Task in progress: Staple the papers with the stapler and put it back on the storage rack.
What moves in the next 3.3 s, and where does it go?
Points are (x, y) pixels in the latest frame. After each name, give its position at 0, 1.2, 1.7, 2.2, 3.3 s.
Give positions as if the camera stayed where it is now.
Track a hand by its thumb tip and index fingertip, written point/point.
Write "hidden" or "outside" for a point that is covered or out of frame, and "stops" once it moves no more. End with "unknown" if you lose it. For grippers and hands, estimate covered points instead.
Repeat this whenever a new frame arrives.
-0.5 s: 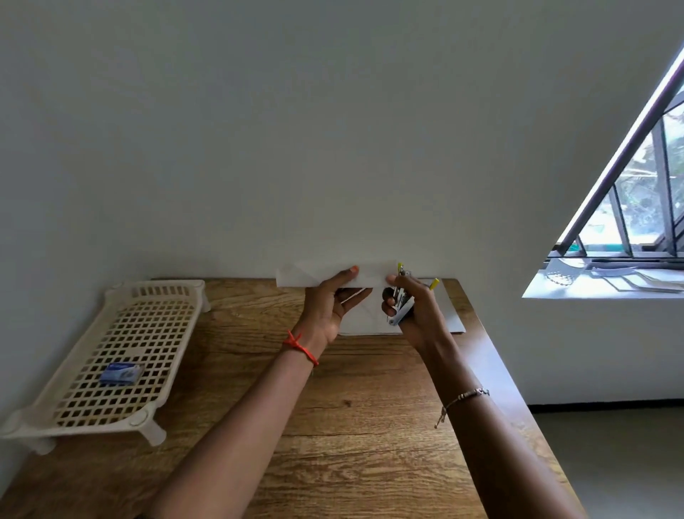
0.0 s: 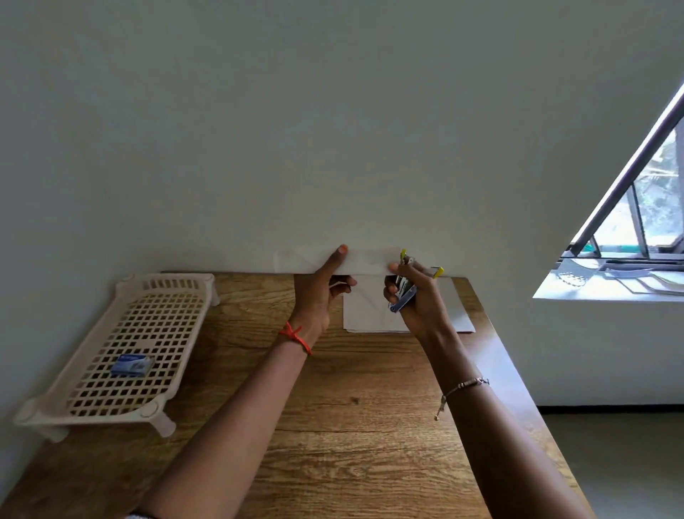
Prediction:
folded white paper strip: (333, 261) (295, 281) (295, 286) stops
yellow and silver stapler: (409, 285) (350, 279) (354, 281) (318, 284) (132, 322)
left hand: (345, 249)/(339, 248) (284, 287)/(283, 291) (278, 295)/(278, 299) (283, 285)/(286, 292) (111, 336)/(106, 331)
right hand: (385, 270)/(393, 269) (329, 285)/(338, 285) (332, 286)/(341, 288) (309, 290)/(307, 286) (134, 336)/(147, 319)

